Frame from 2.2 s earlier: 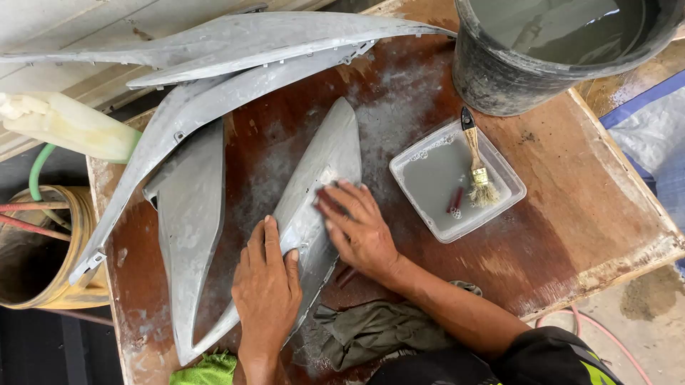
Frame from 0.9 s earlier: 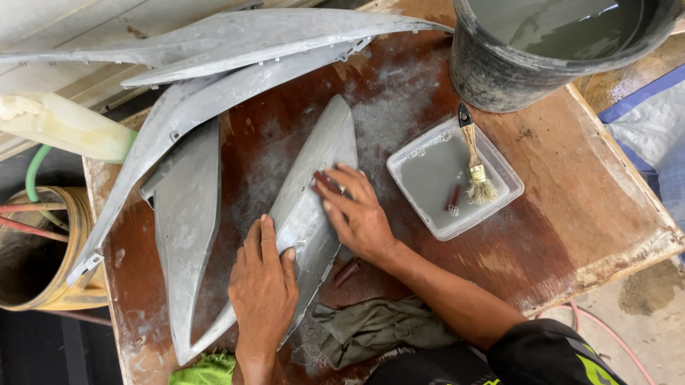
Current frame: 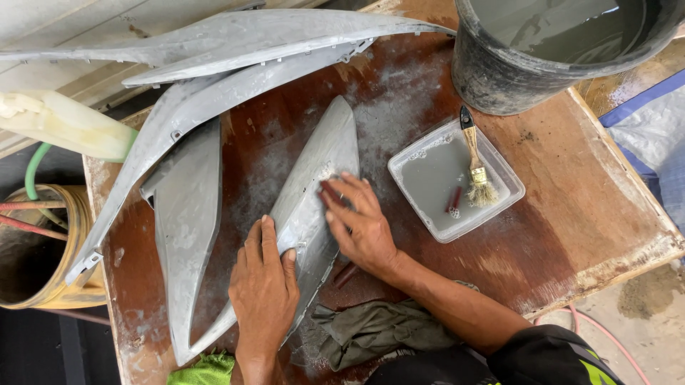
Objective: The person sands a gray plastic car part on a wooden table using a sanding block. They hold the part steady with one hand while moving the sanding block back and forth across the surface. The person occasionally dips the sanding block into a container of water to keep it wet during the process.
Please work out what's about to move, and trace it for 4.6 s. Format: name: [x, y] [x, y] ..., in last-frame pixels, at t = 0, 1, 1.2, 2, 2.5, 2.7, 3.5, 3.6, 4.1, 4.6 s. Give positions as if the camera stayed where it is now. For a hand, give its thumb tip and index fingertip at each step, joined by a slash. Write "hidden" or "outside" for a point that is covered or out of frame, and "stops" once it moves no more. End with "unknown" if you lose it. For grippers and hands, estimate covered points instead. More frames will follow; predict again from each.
dark red sanding block: [333, 194] [313, 233] [325, 218] [334, 206] [345, 193] [351, 196] [336, 203] [331, 206] [326, 205] [330, 199]
right hand: [330, 213]/[323, 200] [316, 255]/[308, 238] [326, 236]/[315, 221] [338, 224]/[326, 209] [341, 221]/[336, 187] [348, 208]/[345, 204] [324, 235]/[331, 205] [319, 238]/[325, 202] [319, 238]/[319, 201] [323, 229]/[327, 190]

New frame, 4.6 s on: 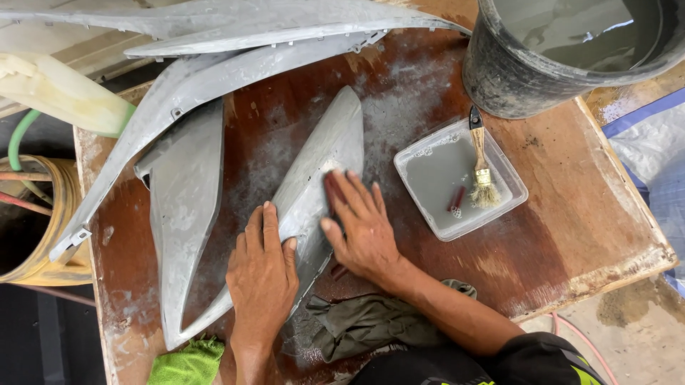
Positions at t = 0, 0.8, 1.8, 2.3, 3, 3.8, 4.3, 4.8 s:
dark red sanding block: [334, 189] [336, 186] [325, 198] [333, 187] [343, 188] [345, 196] [353, 194] [330, 226]
right hand: [326, 219]/[330, 179] [332, 213]/[335, 175] [324, 225]/[319, 192] [329, 215]/[327, 183] [340, 212]/[338, 178] [341, 219]/[337, 189] [350, 214]/[347, 190] [335, 238]/[322, 223]

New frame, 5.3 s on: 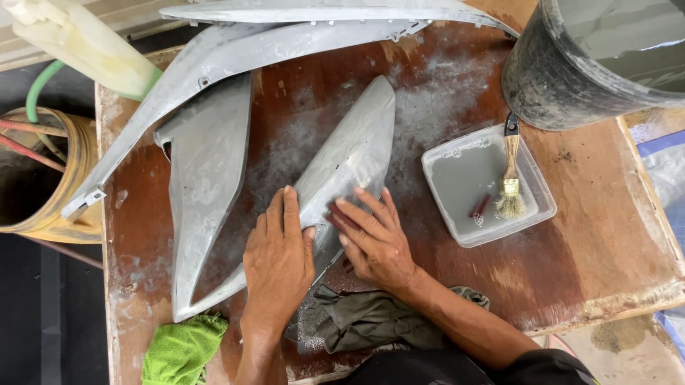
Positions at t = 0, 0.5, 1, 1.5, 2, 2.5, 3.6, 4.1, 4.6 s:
dark red sanding block: [342, 218] [332, 223] [323, 216] [333, 218] [327, 210] [340, 190] [379, 173] [380, 176] [380, 179]
left hand: [311, 229]/[287, 191] [309, 231]/[287, 194] [307, 231]/[285, 193] [308, 229]/[286, 193] [307, 229]/[285, 193] [307, 229]/[285, 193] [311, 218]/[285, 195] [324, 214]/[285, 186] [325, 216]/[291, 187]
right hand: [344, 235]/[333, 215] [334, 239]/[322, 222] [327, 234]/[313, 214] [335, 237]/[323, 218] [331, 228]/[318, 208] [339, 208]/[332, 185] [374, 190]/[367, 167] [375, 195]/[370, 172] [373, 199]/[371, 172]

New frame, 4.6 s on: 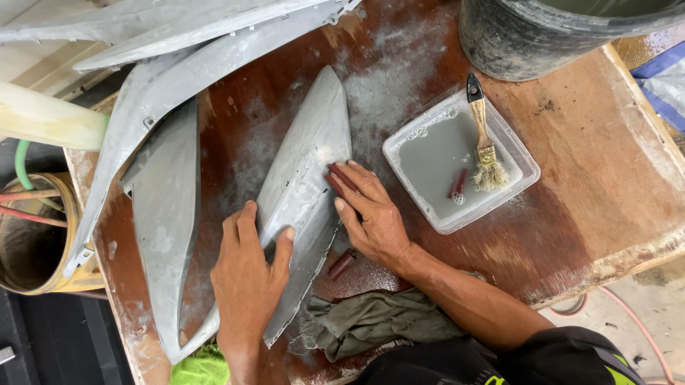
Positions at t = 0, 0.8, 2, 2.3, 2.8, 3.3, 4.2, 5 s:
dark red sanding block: [340, 181] [318, 210] [309, 205] [315, 188] [305, 197] [299, 201] [302, 181] [324, 148]
left hand: [288, 232]/[250, 208] [313, 251]/[249, 206] stops
right hand: [338, 203]/[329, 176] [319, 229]/[309, 205] [314, 224]/[299, 202] [316, 209]/[305, 185] [311, 220]/[297, 195] [305, 221]/[289, 200] [309, 201]/[293, 177] [321, 169]/[313, 142]

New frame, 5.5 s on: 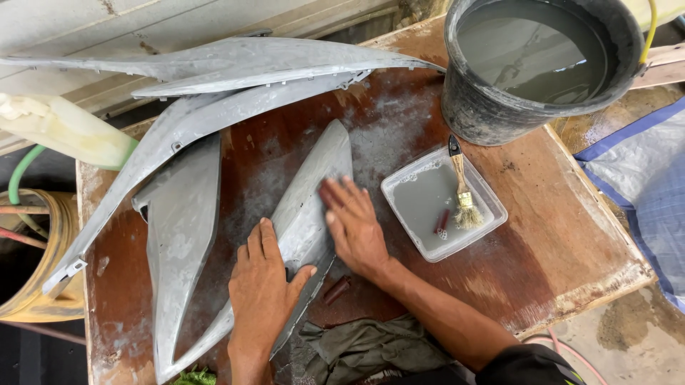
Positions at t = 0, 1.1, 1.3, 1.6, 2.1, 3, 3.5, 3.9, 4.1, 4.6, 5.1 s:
dark red sanding block: [332, 195] [330, 227] [338, 218] [347, 208] [347, 203] [344, 201] [417, 194] [437, 192] [437, 194] [439, 207] [355, 197]
left hand: [314, 268]/[263, 225] [315, 267]/[264, 223] [315, 267]/[264, 223] [315, 266]/[265, 223] [316, 267]/[265, 225] [317, 250]/[273, 217] [422, 221]/[406, 207] [438, 236]/[418, 220] [442, 242]/[429, 229] [436, 235]/[422, 218] [332, 189]/[333, 179]
right hand: [332, 213]/[322, 191] [329, 246]/[317, 225] [336, 237]/[329, 213] [347, 223]/[340, 202] [344, 220]/[341, 198] [340, 221]/[336, 195] [421, 211]/[415, 200] [436, 206]/[434, 195] [440, 206]/[433, 195] [438, 215]/[432, 208] [360, 211]/[347, 188]

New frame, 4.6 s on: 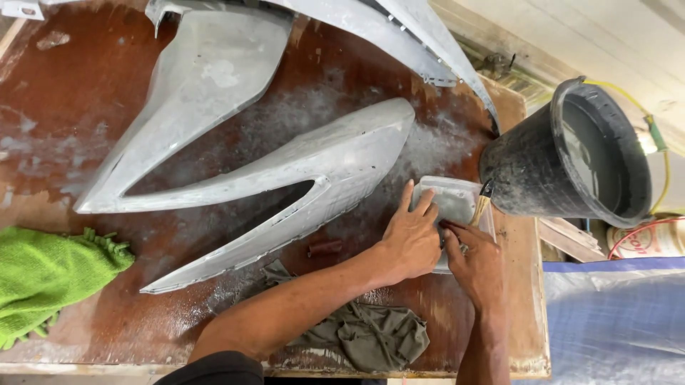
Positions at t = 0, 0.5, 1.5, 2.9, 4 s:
dark red sanding block: [449, 228] [413, 171] [373, 181] [407, 172] [408, 166]
left hand: [432, 248]/[420, 231] [396, 152]/[397, 146] [355, 154]/[356, 122] [364, 169]/[360, 119] [367, 166]/[365, 122]
right hand: [445, 233]/[442, 226] [409, 185]/[411, 160] [358, 193]/[363, 176] [396, 184]/[403, 161] [396, 178]/[401, 157]

